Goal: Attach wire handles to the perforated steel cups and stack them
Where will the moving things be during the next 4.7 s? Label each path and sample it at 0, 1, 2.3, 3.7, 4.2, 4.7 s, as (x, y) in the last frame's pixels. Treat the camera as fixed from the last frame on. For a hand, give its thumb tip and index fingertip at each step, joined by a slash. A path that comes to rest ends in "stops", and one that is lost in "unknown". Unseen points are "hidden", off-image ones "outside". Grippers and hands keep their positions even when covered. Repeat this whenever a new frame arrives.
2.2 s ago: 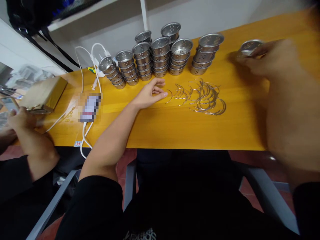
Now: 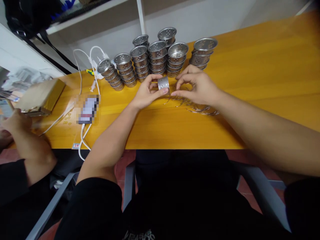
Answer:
perforated steel cup: (163, 85) (172, 85) (190, 25) stops
perforated steel cup: (106, 68) (106, 68) (106, 68) (105, 68) (100, 66) (161, 79)
left hand: (167, 92)/(162, 78) (167, 93)/(166, 79) (165, 95)/(163, 85) (112, 74)/(116, 67) (122, 71)/(112, 62) (171, 90)/(160, 70)
right hand: (170, 96)/(174, 91) (168, 99)/(165, 82) (199, 72)/(205, 72) (204, 73)/(203, 75) (200, 76)/(199, 77) (193, 92)/(193, 85)

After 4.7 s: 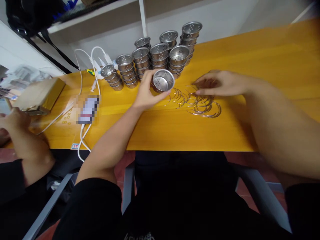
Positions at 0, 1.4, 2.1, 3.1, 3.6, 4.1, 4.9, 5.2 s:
perforated steel cup: (162, 81) (160, 87) (160, 88) (159, 88) (164, 91) stops
curved wire handle: hidden (200, 89) hidden (172, 82) (169, 86) (167, 92) stops
left hand: (172, 92)/(162, 72) (166, 100)/(161, 79) (167, 100)/(161, 80) (166, 100)/(160, 81) (172, 104)/(164, 83) (168, 100)/(165, 87) (170, 104)/(166, 86) (170, 104)/(166, 85)
right hand: (194, 95)/(193, 87) (202, 87)/(199, 88) unknown

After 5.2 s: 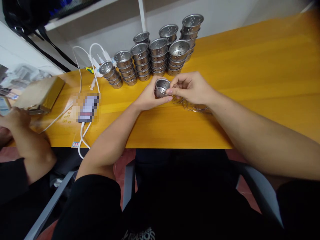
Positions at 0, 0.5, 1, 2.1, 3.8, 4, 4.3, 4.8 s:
perforated steel cup: (162, 88) (160, 85) (158, 84) (160, 85) (219, 65) (218, 66) (221, 65) (221, 65)
perforated steel cup: (107, 69) (107, 69) (107, 69) (107, 69) (107, 69) (107, 68) (106, 67) (151, 69)
left hand: (169, 101)/(166, 82) (165, 99)/(161, 75) (164, 98)/(159, 73) (166, 100)/(162, 75) (111, 66)/(112, 72) unknown
right hand: (164, 96)/(169, 92) (164, 91)/(163, 78) (164, 92)/(164, 85) (165, 92)/(164, 91) (208, 74)/(220, 73) (211, 66)/(222, 62) (206, 59)/(210, 52) (187, 92)/(183, 85)

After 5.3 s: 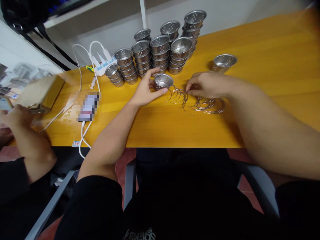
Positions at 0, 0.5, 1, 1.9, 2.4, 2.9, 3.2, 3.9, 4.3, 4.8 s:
perforated steel cup: (162, 82) (162, 81) (157, 81) (157, 79) (170, 86) (172, 87) (170, 87) (167, 87) (166, 86) (164, 85)
curved wire handle: (186, 94) (190, 89) (190, 79) (180, 76) (176, 79) (175, 83) (172, 84) (168, 89) (168, 87) (166, 86)
left hand: (163, 94)/(160, 70) (164, 96)/(161, 72) (164, 96)/(159, 74) (163, 92)/(158, 71) (174, 99)/(172, 77) (177, 103)/(173, 78) (178, 100)/(172, 79) (174, 102)/(171, 81) (172, 99)/(168, 78) (170, 98)/(165, 76)
right hand: (190, 92)/(187, 93) (192, 87)/(190, 88) (193, 79)/(186, 78) (182, 76)/(179, 75) (167, 78)/(176, 79) (169, 78)/(176, 81) (167, 80)/(173, 81) (168, 89)/(176, 87) (170, 84)/(172, 79) (169, 85)/(168, 79)

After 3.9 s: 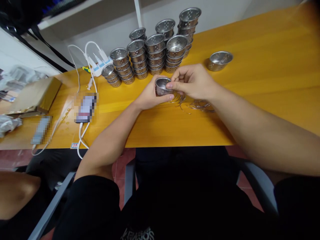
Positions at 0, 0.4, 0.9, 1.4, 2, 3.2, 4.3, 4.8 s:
perforated steel cup: (163, 87) (162, 86) (160, 84) (160, 84) (161, 85) (229, 39) (220, 52) (222, 50)
left hand: (171, 101)/(167, 80) (169, 98)/(164, 77) (167, 98)/(162, 76) (165, 98)/(162, 73) (166, 99)/(163, 74) (165, 93)/(161, 76) (129, 63)/(125, 53) (142, 81)/(128, 67)
right hand: (163, 89)/(172, 87) (165, 83)/(168, 79) (165, 85)/(164, 79) (165, 93)/(163, 88) (165, 97)/(157, 89) (219, 49)/(232, 43) (212, 63)/(221, 57) (205, 51)/(207, 42)

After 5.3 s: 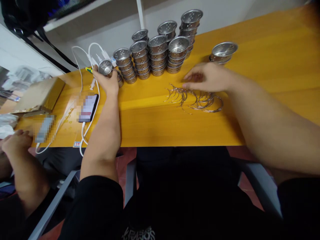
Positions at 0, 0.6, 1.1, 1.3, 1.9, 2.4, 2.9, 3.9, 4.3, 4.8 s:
perforated steel cup: (106, 68) (153, 66) (158, 74) (157, 74) (156, 75) (166, 85) (168, 87) (168, 86) (164, 85) (165, 85)
curved wire handle: hidden (176, 95) (176, 92) (175, 91) (180, 77) (172, 79) (170, 83) (169, 84) (165, 87) (165, 87)
left hand: (126, 76)/(118, 61) (160, 80)/(141, 47) (160, 90)/(155, 64) (160, 90)/(153, 64) (157, 90)/(153, 66) (168, 97)/(166, 75) (175, 102)/(168, 78) (174, 100)/(167, 79) (169, 100)/(167, 79) (171, 98)/(167, 79)
right hand: (183, 87)/(185, 83) (181, 95)/(179, 96) (178, 92)/(177, 91) (175, 92)/(177, 90) (180, 78)/(180, 79) (164, 81)/(174, 80) (162, 78)/(171, 81) (162, 76)/(168, 80) (165, 88)/(174, 84) (163, 89)/(173, 87)

